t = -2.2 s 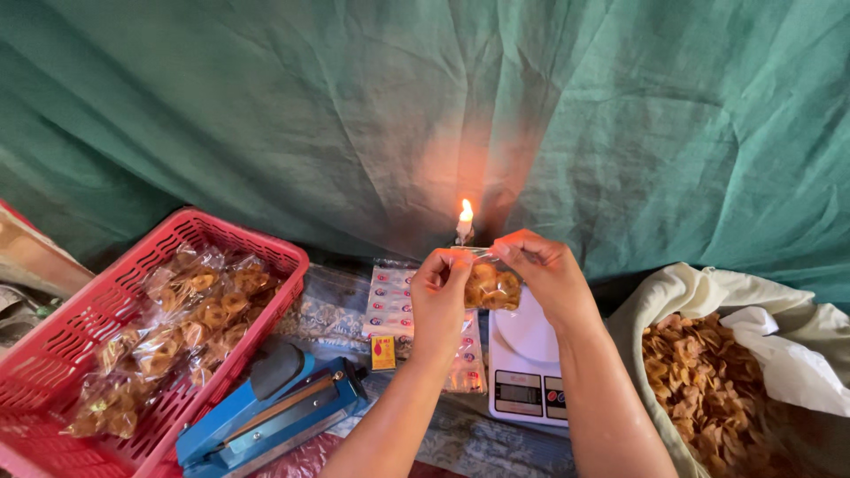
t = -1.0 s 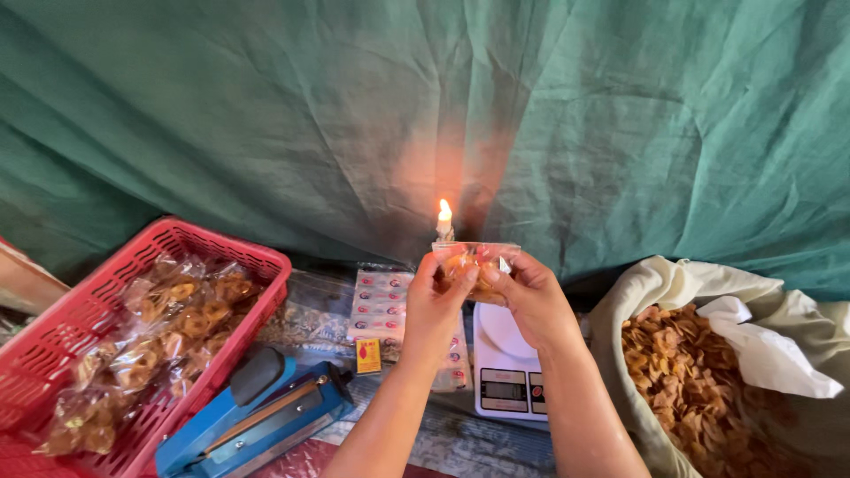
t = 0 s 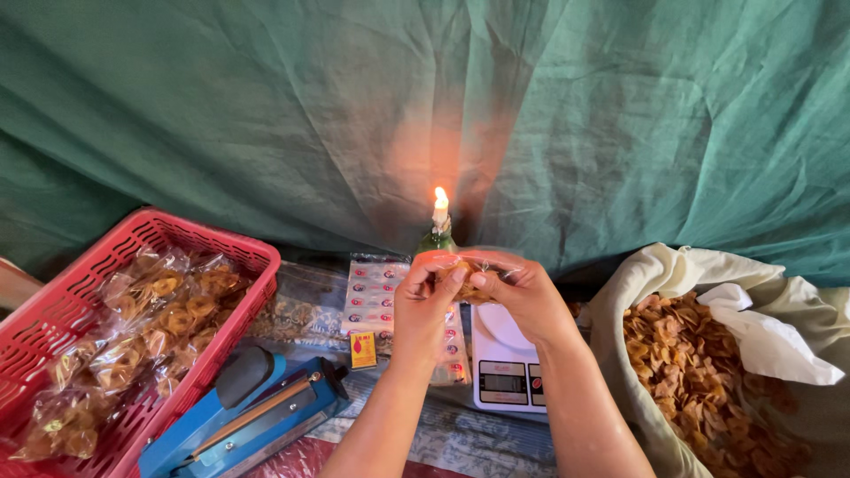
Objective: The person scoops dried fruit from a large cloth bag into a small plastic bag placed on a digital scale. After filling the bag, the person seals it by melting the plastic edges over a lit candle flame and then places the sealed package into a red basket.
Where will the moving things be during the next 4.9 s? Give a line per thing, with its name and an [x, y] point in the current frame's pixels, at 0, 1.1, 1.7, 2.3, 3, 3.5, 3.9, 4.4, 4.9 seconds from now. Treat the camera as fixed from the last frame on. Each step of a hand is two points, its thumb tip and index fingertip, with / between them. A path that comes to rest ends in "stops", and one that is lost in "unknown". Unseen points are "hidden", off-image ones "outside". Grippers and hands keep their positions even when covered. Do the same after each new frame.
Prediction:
filled clear packet of dried fruit: [467, 279] [274, 292] [199, 276] stops
small clear plastic bag: hidden hidden hidden [425, 330] [429, 333] [512, 284] [528, 295] [527, 284] [527, 283]
printed pack of plastic bags: [449, 349] [449, 349] [449, 349] [424, 336] [428, 337] [437, 340] stops
left hand: [459, 274]/[456, 265] [212, 287]/[221, 281] [313, 330]/[290, 271] [423, 344]/[420, 343] [426, 333]/[427, 330] [465, 317]/[478, 300] [496, 291]/[492, 304] [539, 263]/[516, 282] [538, 262]/[508, 281]
right hand: [476, 277]/[462, 256] [430, 363]/[420, 334] [444, 396]/[432, 361] [450, 348]/[448, 340] [434, 379]/[434, 370] [544, 272]/[534, 271] [571, 263]/[559, 260] [530, 292]/[549, 272] [553, 287]/[546, 274]

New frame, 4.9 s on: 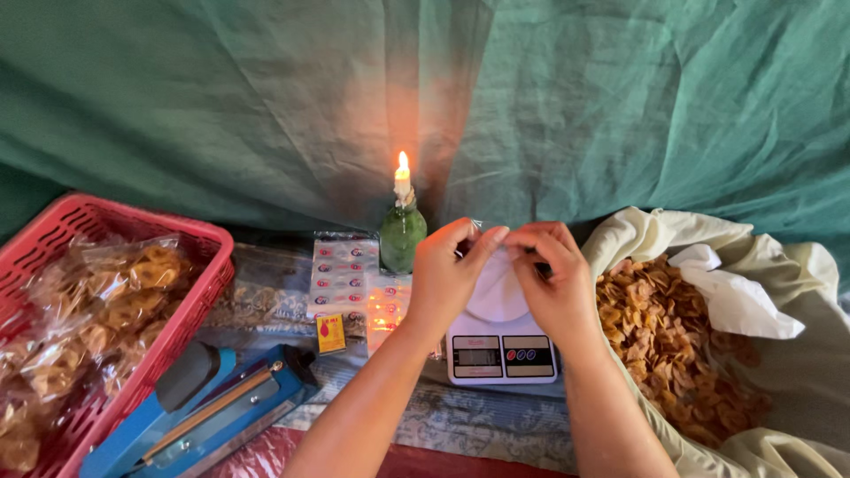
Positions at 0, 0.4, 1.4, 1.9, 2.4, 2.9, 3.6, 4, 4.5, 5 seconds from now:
small clear plastic bag: [491, 255] [503, 262] [541, 288] [540, 287] [542, 287] [544, 286] [553, 296] [552, 293] [550, 291] [556, 300]
left hand: [502, 232]/[471, 254] [492, 247]/[486, 232] [528, 288]/[540, 265] [532, 299]/[542, 264] [528, 290]/[536, 256] [527, 290]/[539, 257] [543, 309]/[551, 271] [538, 299]/[548, 266] [539, 300]/[550, 265] [552, 307]/[554, 276]
right hand: [519, 258]/[511, 245] [532, 253]/[518, 236] [626, 310]/[619, 299] [557, 286]/[547, 279] [664, 307]/[663, 300] [689, 356]/[684, 334] [603, 287]/[598, 273] [645, 329]/[638, 312] [647, 334]/[649, 329] [575, 295]/[579, 283]

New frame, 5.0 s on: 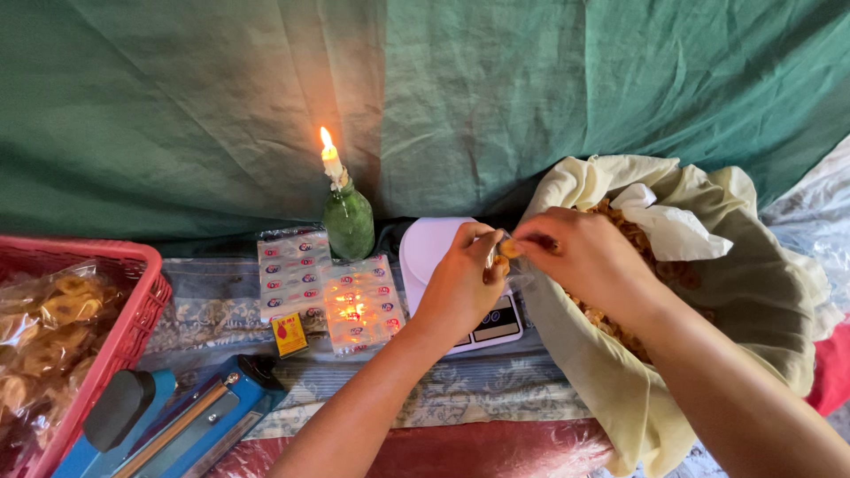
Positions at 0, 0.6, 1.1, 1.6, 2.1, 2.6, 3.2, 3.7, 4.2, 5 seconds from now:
small clear plastic bag: [505, 258] [492, 247] [508, 256] [500, 248] [497, 254] [503, 257] [492, 245] [506, 261] [495, 254] [478, 239]
dried fruit slice: hidden hidden hidden hidden hidden hidden hidden [592, 247] [494, 248] hidden
left hand: [502, 265]/[499, 235] [481, 256]/[483, 222] [498, 265]/[499, 232] [489, 259]/[494, 224] [494, 264]/[496, 231] [496, 267]/[499, 234] [480, 256]/[480, 220] [502, 280]/[505, 241] [492, 261]/[488, 228] [460, 242]/[467, 209]
right hand: [520, 249]/[523, 236] [616, 267]/[621, 260] [523, 247]/[520, 234] [670, 268]/[669, 263] [665, 267]/[663, 261] [562, 239]/[564, 225] [632, 283]/[639, 279] [604, 246]/[596, 231] [506, 235]/[494, 221] [628, 274]/[620, 264]

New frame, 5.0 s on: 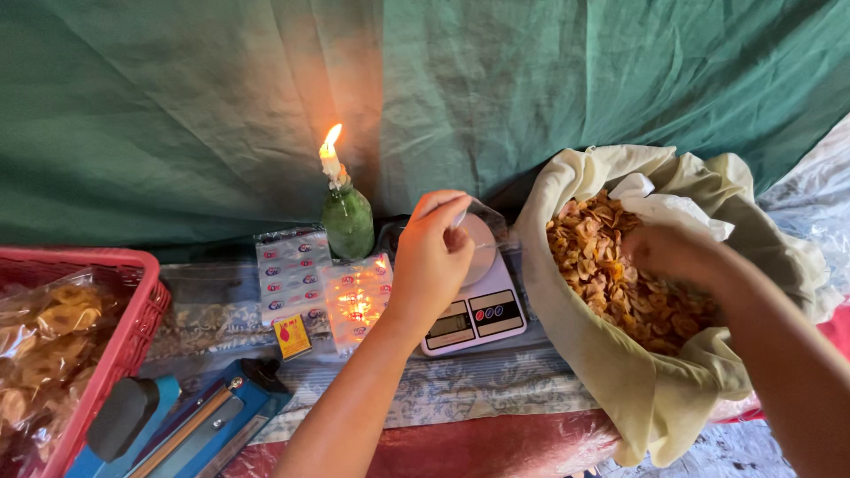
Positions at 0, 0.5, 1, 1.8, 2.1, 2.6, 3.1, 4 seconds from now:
small clear plastic bag: [479, 231] [498, 240] [480, 231] [483, 229] [487, 232] [492, 238] [487, 233] [502, 243]
left hand: [461, 235]/[467, 201] [484, 248]/[490, 215] [473, 239]/[470, 206] [472, 239]/[475, 204] [475, 243]/[476, 209] [485, 249]/[484, 215] [477, 245]/[478, 209] [491, 253]/[491, 218]
right hand: [629, 262]/[621, 253] [603, 240]/[601, 230] [555, 234]/[557, 230] [603, 241]/[599, 227] [584, 261]/[573, 244] [533, 221]/[531, 211] [576, 237]/[560, 217] [529, 216]/[530, 206]

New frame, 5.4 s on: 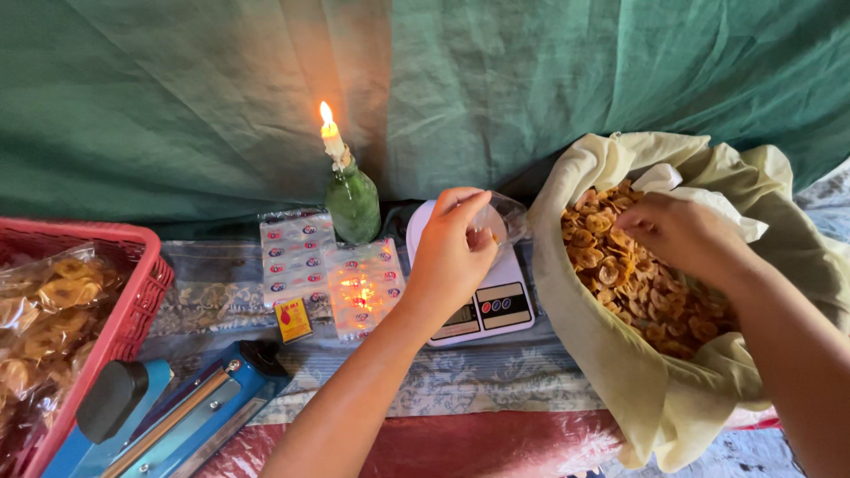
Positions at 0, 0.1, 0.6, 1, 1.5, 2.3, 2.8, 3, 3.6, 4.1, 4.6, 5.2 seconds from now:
left hand: [487, 234]/[489, 196] [489, 233]/[490, 196] [492, 238]/[496, 201] [496, 242]/[499, 204] [495, 245]/[498, 208] [490, 237]/[493, 198] [493, 241]/[498, 202] [496, 240]/[499, 202] [499, 244]/[504, 205] [487, 234]/[488, 190] stops
right hand: [625, 233]/[620, 222] [616, 243]/[611, 232] [612, 232]/[606, 213] [603, 212]/[594, 202] [521, 219]/[508, 196] [608, 236]/[599, 225] [604, 246]/[610, 241] [598, 249]/[604, 244] [596, 235]/[588, 224] [589, 237]/[587, 226] [622, 242]/[620, 229] [583, 210]/[582, 195]

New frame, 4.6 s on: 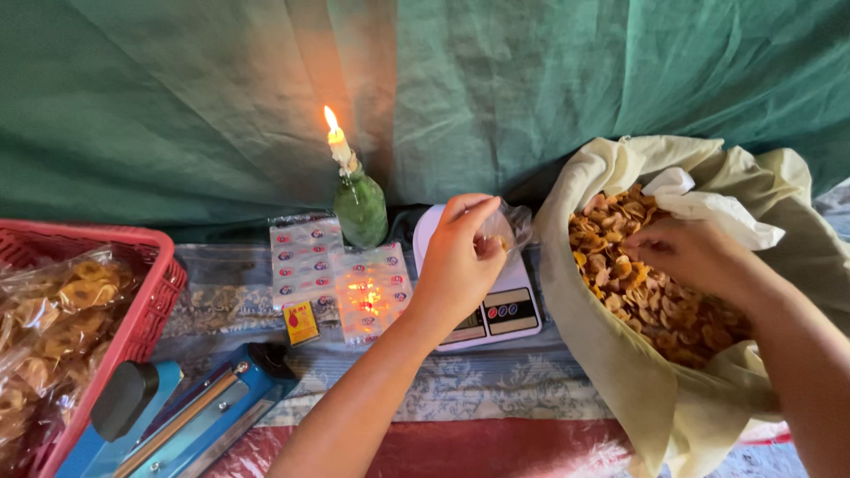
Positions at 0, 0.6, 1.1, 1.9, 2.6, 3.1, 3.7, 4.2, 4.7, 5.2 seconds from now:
right hand: [630, 252]/[628, 238] [588, 220]/[587, 205] [630, 331]/[649, 277] [622, 291]/[629, 289] [615, 216]/[615, 208] [618, 254]/[620, 240] [531, 218]/[531, 201] [625, 324]/[648, 270] [637, 225]/[634, 206] [609, 242]/[617, 232]

